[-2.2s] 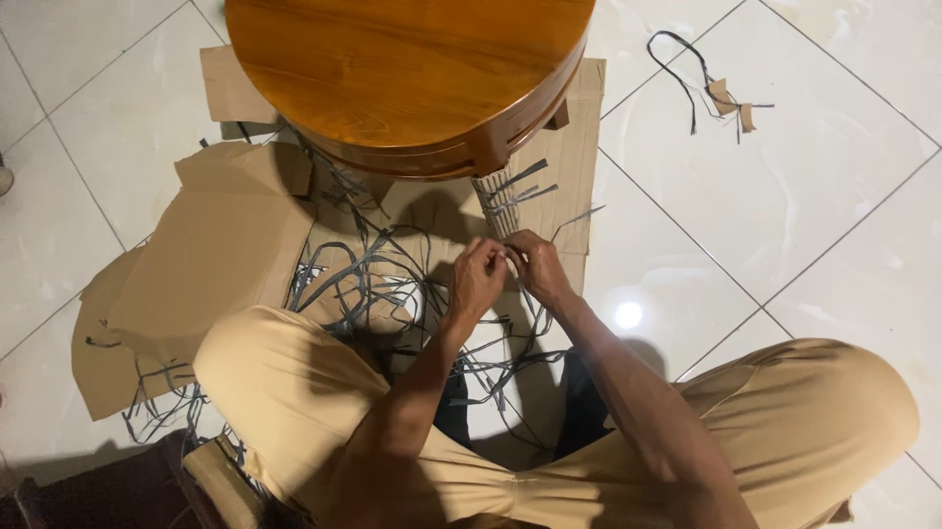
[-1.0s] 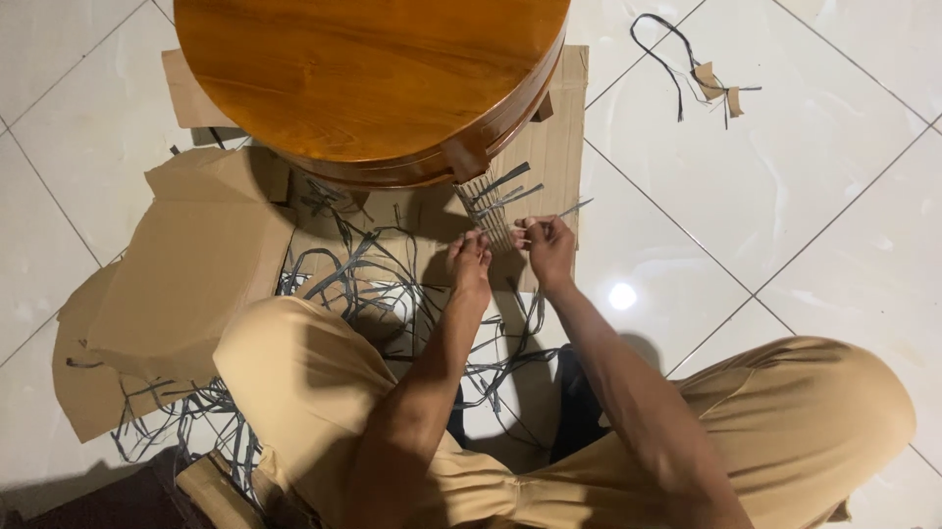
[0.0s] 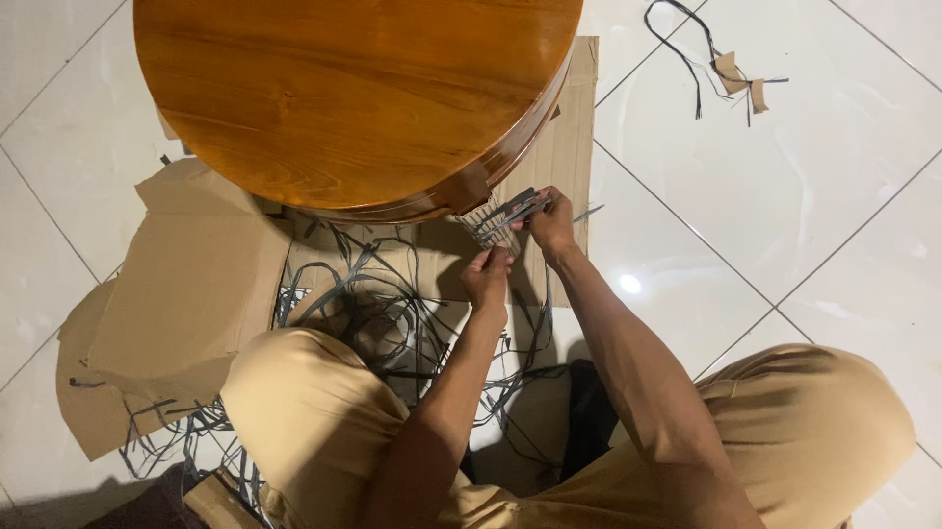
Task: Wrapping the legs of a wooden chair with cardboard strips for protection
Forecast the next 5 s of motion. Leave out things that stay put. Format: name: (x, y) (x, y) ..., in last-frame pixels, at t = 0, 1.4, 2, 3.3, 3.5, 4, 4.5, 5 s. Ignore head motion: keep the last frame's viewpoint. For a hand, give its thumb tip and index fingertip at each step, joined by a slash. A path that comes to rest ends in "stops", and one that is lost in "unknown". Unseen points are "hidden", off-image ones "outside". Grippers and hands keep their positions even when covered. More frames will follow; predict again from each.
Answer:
short black plastic tie string: (508, 240) (501, 291) (510, 287) (505, 289) (505, 280) (488, 272) stops
short black plastic tie string: hidden hidden hidden hidden hidden hidden (524, 279) (499, 277)
left hand: (501, 244)/(501, 250) (498, 242)/(496, 246) (504, 245)/(501, 247) (499, 261)/(496, 256) (491, 260)/(487, 256) (460, 268)/(449, 261) (433, 296)/(422, 289) (474, 290)/(473, 274)
right hand: (531, 201)/(528, 200) (509, 261)/(506, 271) (503, 258)/(499, 267) (507, 242)/(503, 250) (524, 233)/(516, 240) (578, 262)/(580, 265) (529, 292)/(536, 286) (499, 252)/(500, 257)

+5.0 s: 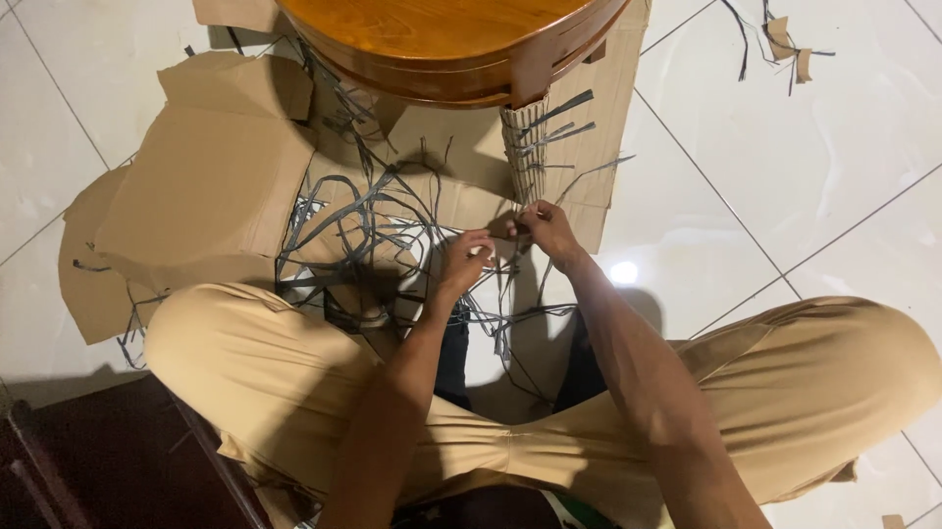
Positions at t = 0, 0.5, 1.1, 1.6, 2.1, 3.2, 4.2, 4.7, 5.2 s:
short black plastic tie string: (517, 240) (568, 276) (552, 209) (536, 227) (499, 228) (522, 252) (518, 242) (517, 237) (516, 254)
left hand: (489, 251)/(489, 236) (527, 341)/(522, 323) (490, 203)/(491, 204) (483, 210)/(479, 211) (463, 258)/(466, 257) (514, 258)/(516, 254) (510, 238)/(505, 245) (483, 248)/(488, 243) (506, 268)/(501, 263)
right hand: (521, 214)/(521, 220) (606, 205)/(606, 208) (558, 197)/(550, 192) (540, 207)/(535, 206) (545, 245)/(537, 237) (522, 263)/(512, 256) (530, 249)/(524, 243) (557, 210)/(546, 220) (540, 209)/(534, 219)

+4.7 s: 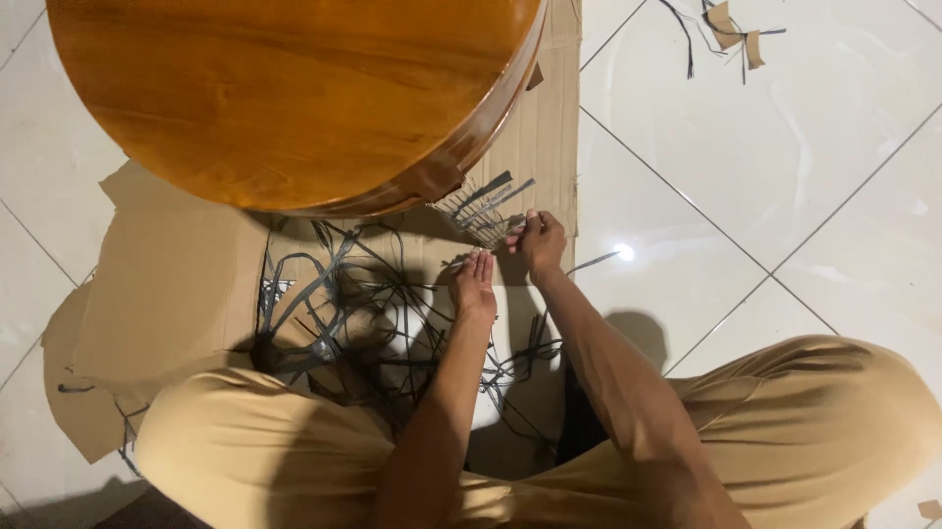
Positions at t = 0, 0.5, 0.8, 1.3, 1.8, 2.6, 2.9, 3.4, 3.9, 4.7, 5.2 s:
short black plastic tie string: (496, 244) (497, 262) (507, 261) (501, 258) (494, 252) (495, 249) stops
left hand: (465, 260)/(469, 254) (490, 277)/(485, 272) (505, 255)/(503, 262) (491, 246)/(492, 251) (489, 239)/(486, 240) (495, 247)/(488, 244) (492, 246)/(484, 243) (492, 246)/(483, 245) (495, 251)/(486, 250) (491, 255)/(486, 247) (484, 253)/(482, 248)
right hand: (529, 211)/(520, 223) (511, 213)/(508, 224) (509, 209)/(508, 224) (507, 234)/(508, 234) (499, 255)/(503, 265) (497, 253)/(496, 254) (498, 253)/(493, 253) (501, 242)/(496, 249) (498, 243)/(499, 240) (498, 242)/(495, 238) (501, 234)/(498, 236)

